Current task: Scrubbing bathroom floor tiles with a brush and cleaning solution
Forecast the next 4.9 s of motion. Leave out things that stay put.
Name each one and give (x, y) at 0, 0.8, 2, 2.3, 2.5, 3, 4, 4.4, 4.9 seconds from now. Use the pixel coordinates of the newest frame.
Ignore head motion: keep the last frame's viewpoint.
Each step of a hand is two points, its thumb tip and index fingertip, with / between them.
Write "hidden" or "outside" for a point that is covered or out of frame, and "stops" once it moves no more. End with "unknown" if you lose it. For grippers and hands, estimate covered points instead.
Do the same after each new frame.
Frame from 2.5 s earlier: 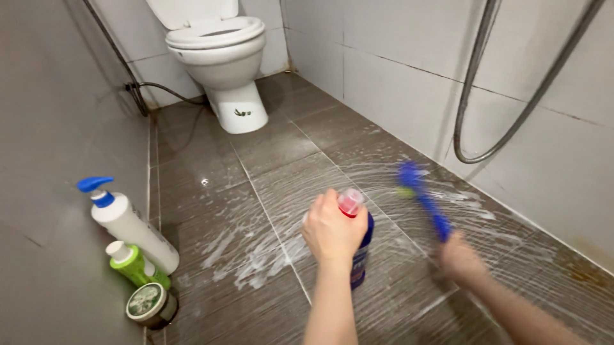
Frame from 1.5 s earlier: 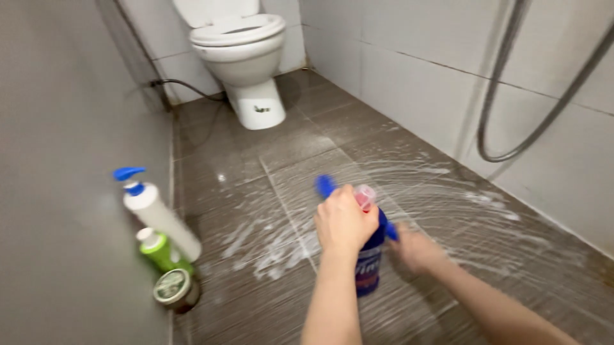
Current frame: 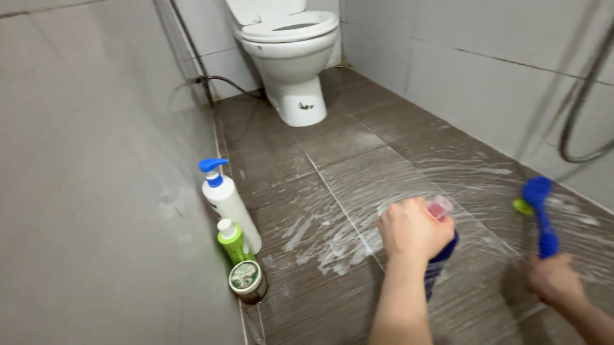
blue scrub brush with green bristles: (542, 217) (492, 237) (567, 265) (558, 266) outside (604, 275) (416, 199) outside outside
dark blue Vim spray bottle: (438, 251) (480, 260) (479, 267) (474, 268) (476, 265) (478, 269) (477, 271) (477, 268) (472, 270)
left hand: (444, 217)/(429, 219) (490, 221)/(471, 219) (488, 226)/(473, 227) (489, 226)/(471, 226) (492, 224)/(473, 224) (492, 229)/(474, 230) (491, 229)/(474, 229) (493, 229)/(474, 228) (488, 229)/(471, 229)
right hand: (523, 254)/(551, 266) (508, 285)/(519, 288) (558, 327)/(582, 338) (568, 344)/outside outside (591, 327)/(603, 343) (487, 292)/(508, 295) (603, 340)/outside outside

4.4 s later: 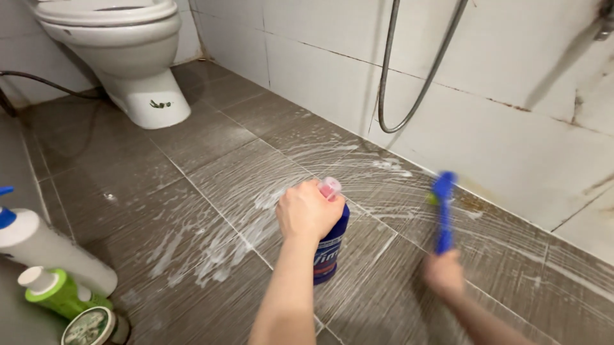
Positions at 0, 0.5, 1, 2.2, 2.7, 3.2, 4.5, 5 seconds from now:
blue scrub brush with green bristles: (445, 213) (454, 222) (404, 215) (361, 204) (279, 187) (352, 217) (286, 185) (358, 212)
right hand: (425, 256)/(444, 257) (438, 269)/(458, 269) (412, 261)/(424, 267) (387, 249)/(393, 248) (353, 251)/(364, 249) (377, 260)/(389, 260) (358, 253)/(370, 248) (380, 255)/(395, 255)

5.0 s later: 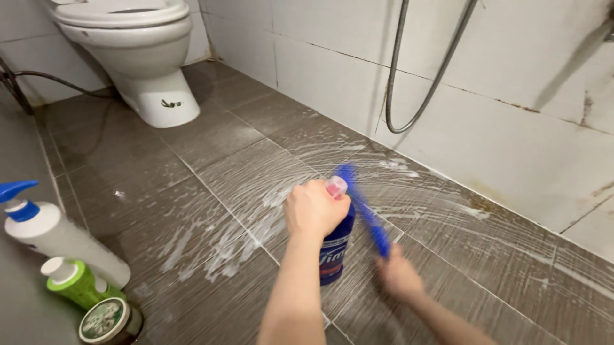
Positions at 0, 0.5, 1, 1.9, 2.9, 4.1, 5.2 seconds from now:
blue scrub brush with green bristles: (365, 211) (454, 225) (521, 243) (285, 196) (482, 224) (481, 219) (366, 213)
right hand: (386, 254)/(400, 254) (437, 264)/(455, 275) (474, 269)/(493, 282) (367, 264)/(378, 259) (453, 265)/(464, 266) (456, 255)/(473, 264) (392, 258)/(402, 257)

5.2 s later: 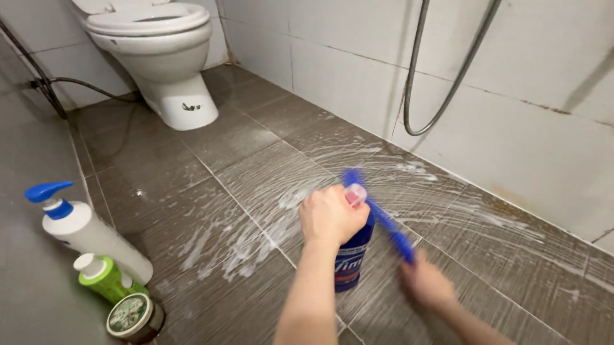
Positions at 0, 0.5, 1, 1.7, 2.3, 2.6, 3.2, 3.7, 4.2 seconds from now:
blue scrub brush with green bristles: (381, 216) (302, 190) (427, 214) (398, 199) (318, 181) (437, 203) (384, 192) (242, 205) (265, 187)
dark blue Vim spray bottle: (352, 243) (351, 241) (349, 245) (351, 242) (351, 244) (317, 261) (287, 266) (288, 262) (284, 260)
left hand: (360, 203)/(346, 205) (360, 203)/(346, 204) (359, 203)/(344, 205) (359, 202)/(345, 204) (360, 203)/(342, 205) (325, 217)/(308, 219) (286, 225)/(272, 228) (286, 220)/(272, 228) (284, 220)/(272, 226)
right hand: (407, 262)/(418, 261) (372, 259)/(385, 259) (431, 283)/(438, 274) (416, 257)/(427, 249) (373, 248)/(383, 237) (446, 269)/(446, 264) (381, 240)/(401, 227) (312, 243)/(316, 238) (317, 239)/(321, 233)

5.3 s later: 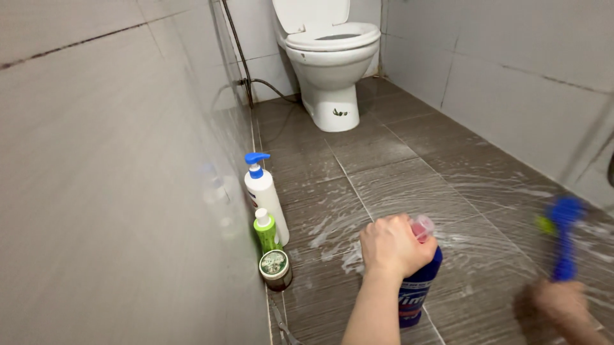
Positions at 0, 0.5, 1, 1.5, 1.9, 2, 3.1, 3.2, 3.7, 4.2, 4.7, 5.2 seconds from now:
blue scrub brush with green bristles: (564, 240) (446, 236) (374, 204) (541, 239) (494, 235) (551, 244) (425, 208) (544, 250) (374, 206) (390, 199) (530, 239) (576, 253)
dark blue Vim spray bottle: (418, 275) (419, 272) (418, 273) (414, 276) (447, 277) (456, 274) (487, 275) (476, 277) (421, 277) (424, 274) (420, 276) (417, 274)
left hand: (427, 237)/(407, 236) (426, 232)/(406, 233) (424, 238)/(406, 217) (423, 235)/(407, 235) (457, 235)/(442, 239) (467, 236)/(454, 240) (499, 242)/(481, 234) (484, 242)/(469, 241) (428, 241)/(414, 238) (432, 238)/(416, 234) (431, 235)/(410, 233) (428, 236)/(409, 236)
right hand: (538, 285)/(542, 286) (463, 291)/(471, 286) (439, 287)/(448, 280) (531, 313)/(543, 304) (505, 286)/(521, 290) (538, 291)/(561, 299) (499, 287)/(513, 284) (537, 293)/(562, 306) (445, 277)/(459, 268) (450, 279)/(454, 277) (517, 303)/(534, 298) (543, 296)/(577, 294)

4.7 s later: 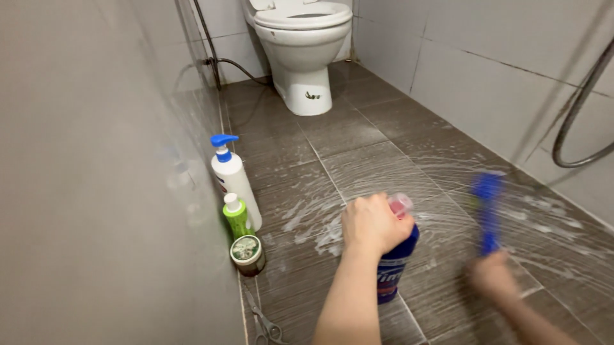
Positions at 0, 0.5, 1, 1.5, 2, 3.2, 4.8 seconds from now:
blue scrub brush with green bristles: (489, 215) (527, 225) (444, 213) (331, 196) (271, 200) (271, 203) (497, 226)
dark blue Vim spray bottle: (394, 253) (392, 252) (393, 253) (385, 253) (307, 256) (306, 255) (405, 251)
left hand: (405, 214)/(385, 213) (402, 215)/(384, 215) (403, 215)/(383, 213) (394, 216)/(377, 214) (309, 218)/(298, 218) (308, 219)/(298, 221) (411, 215)/(398, 213)
right hand: (477, 273)/(491, 268) (499, 265)/(527, 262) (466, 269)/(486, 268) (398, 257)/(405, 244) (329, 233)/(333, 227) (331, 237)/(337, 225) (507, 307)/(515, 302)

